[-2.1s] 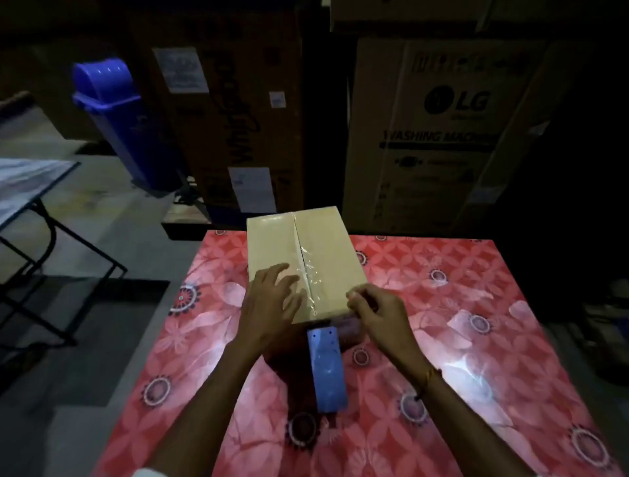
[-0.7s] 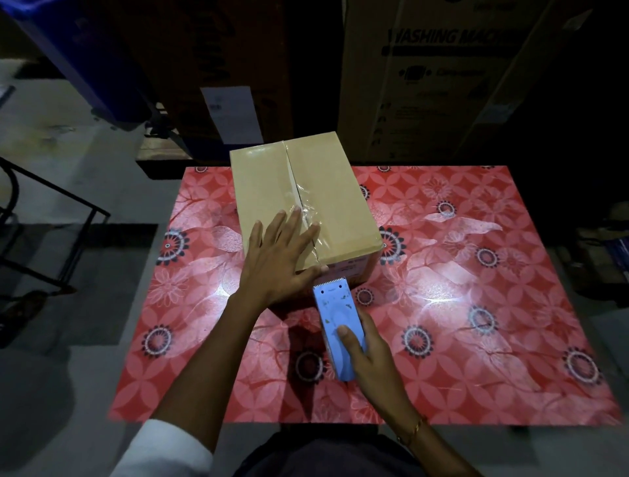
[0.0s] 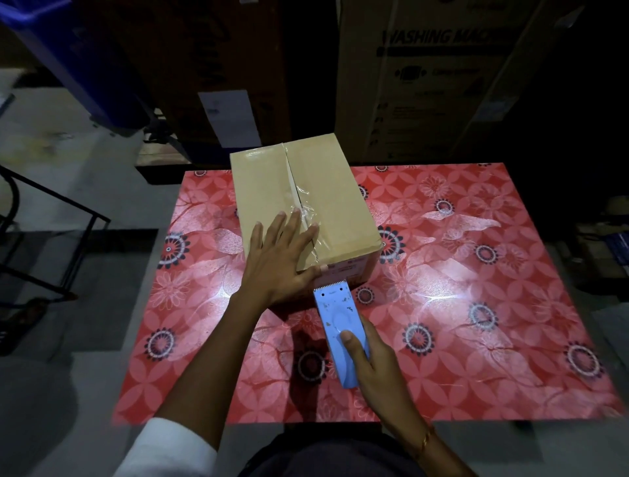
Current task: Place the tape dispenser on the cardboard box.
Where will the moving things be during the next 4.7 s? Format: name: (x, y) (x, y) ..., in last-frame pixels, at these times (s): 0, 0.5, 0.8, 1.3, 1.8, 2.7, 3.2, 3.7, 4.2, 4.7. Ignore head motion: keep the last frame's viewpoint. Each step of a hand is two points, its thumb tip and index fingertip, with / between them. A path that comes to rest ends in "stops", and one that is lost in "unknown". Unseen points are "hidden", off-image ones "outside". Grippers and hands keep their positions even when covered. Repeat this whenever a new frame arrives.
blue tape dispenser with clear tape roll: (342, 332) (341, 330) (339, 328) (348, 361) (356, 344) (370, 343) (372, 345) (364, 334) (362, 333) (378, 321)
left hand: (325, 264)/(314, 222) (327, 265)/(315, 222) (331, 270)/(315, 222) (319, 275)/(312, 221) (334, 264)/(312, 225) (326, 273)/(320, 234) (309, 281)/(309, 230) (329, 267)/(322, 236) (308, 269)/(307, 241) (345, 290)/(353, 277)
right hand: (345, 331)/(344, 310) (342, 325)/(340, 309) (340, 314)/(337, 309) (348, 334)/(344, 337) (363, 322)/(351, 329) (386, 314)/(367, 308) (386, 316)/(365, 310) (376, 307)/(357, 305) (377, 305)/(355, 305) (389, 302)/(367, 307)

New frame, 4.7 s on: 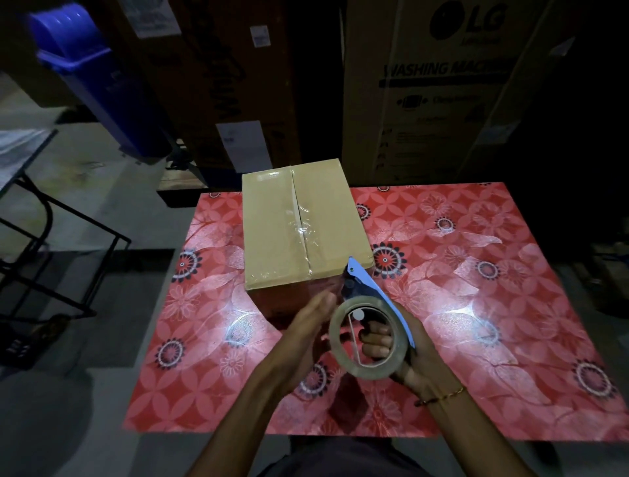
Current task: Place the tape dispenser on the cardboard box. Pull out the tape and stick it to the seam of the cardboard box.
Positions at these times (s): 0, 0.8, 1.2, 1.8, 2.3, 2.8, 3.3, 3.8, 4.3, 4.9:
blue tape dispenser with clear tape roll: (369, 325) (351, 292) (351, 289) (347, 294) (345, 298) (332, 306) (336, 324) (336, 378) (335, 368) (291, 296)
left hand: (339, 297)/(349, 287) (359, 297)/(345, 264) (362, 291)/(337, 250) (353, 307)/(337, 267) (374, 301)/(341, 274) (349, 315)/(322, 284) (355, 335)/(324, 312) (373, 361)/(342, 336) (366, 346)/(349, 332) (327, 275)/(311, 261)
right hand: (380, 307)/(362, 315) (357, 286)/(365, 257) (356, 278)/(362, 271) (364, 273)/(366, 277) (356, 277)/(363, 286) (349, 275)/(358, 288) (357, 283)/(361, 292) (363, 312)/(367, 320) (358, 315)/(363, 321) (358, 237)/(356, 243)

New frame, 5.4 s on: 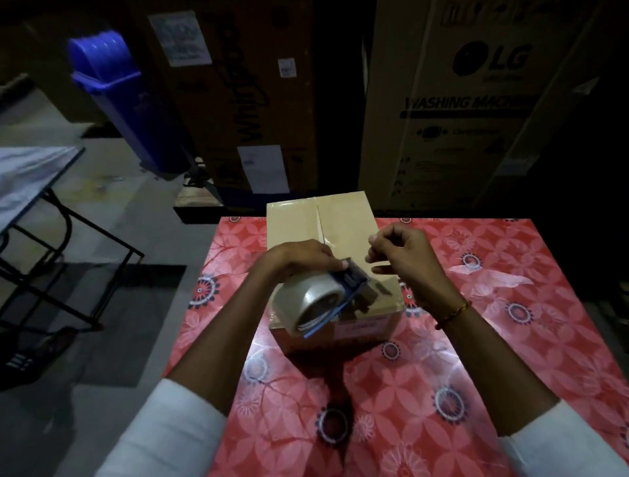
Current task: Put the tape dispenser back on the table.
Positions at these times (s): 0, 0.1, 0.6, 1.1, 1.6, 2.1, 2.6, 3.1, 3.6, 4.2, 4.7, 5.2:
blue tape dispenser with clear tape roll: (317, 298) (316, 295) (330, 283) stops
left hand: (348, 266)/(333, 272) (349, 263)/(333, 266) (359, 241)/(363, 238) (363, 239)/(366, 244) (359, 238)/(363, 240) (353, 245)/(357, 243) (350, 242)/(357, 242) (351, 249)/(358, 238) (352, 250)/(359, 238) (353, 249)/(359, 238) (351, 244)/(361, 232) (357, 230)/(359, 225)
right hand: (373, 237)/(375, 247) (376, 237)/(376, 245) (375, 236)/(378, 242) (383, 240)/(379, 246) (385, 251)/(379, 256) (376, 257)/(377, 254) (371, 265)/(380, 257) (373, 262)/(382, 256) (384, 259)/(382, 262) (373, 258)/(373, 273) (375, 260)/(373, 268) (374, 257)/(372, 265)

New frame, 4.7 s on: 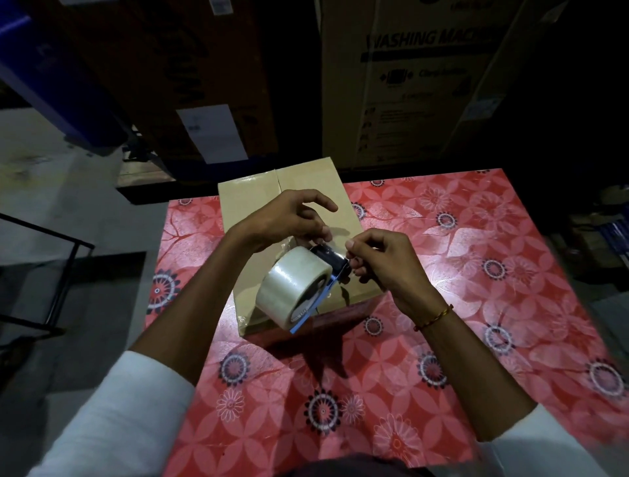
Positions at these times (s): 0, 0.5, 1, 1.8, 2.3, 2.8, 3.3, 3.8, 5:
blue tape dispenser with clear tape roll: (301, 285) (301, 285) (301, 285) (301, 285) (301, 285) (301, 285) (301, 285) (301, 285) (335, 333)
left hand: (322, 227)/(332, 211) (326, 209)/(329, 203) (292, 192)/(287, 194) (330, 230)/(331, 234) (333, 247)/(330, 240) (333, 233)/(327, 242) (333, 220)/(339, 229) (330, 220)/(323, 232) (358, 274)/(367, 279)
right hand: (350, 243)/(349, 251) (349, 240)/(348, 249) (352, 241)/(351, 250) (351, 233)/(348, 240) (336, 231)/(336, 238) (341, 234)/(344, 244) (347, 226)/(342, 240) (339, 232)/(342, 241) (373, 247)/(376, 258)

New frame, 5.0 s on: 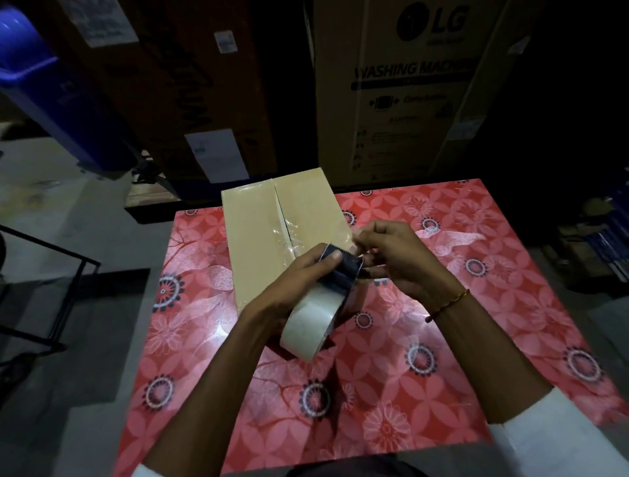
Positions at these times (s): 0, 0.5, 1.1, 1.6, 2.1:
blue tape dispenser with clear tape roll: (320, 303) (354, 300) (418, 295) (446, 302) (472, 297)
left hand: (340, 256)/(348, 261) (354, 241)/(365, 245) (410, 257)/(405, 256) (397, 244)/(412, 257) (461, 296)/(459, 294)
right hand: (354, 234)/(356, 242) (390, 271)/(362, 287) (433, 296)/(424, 288) (464, 301)/(454, 293) (487, 301)/(484, 296)

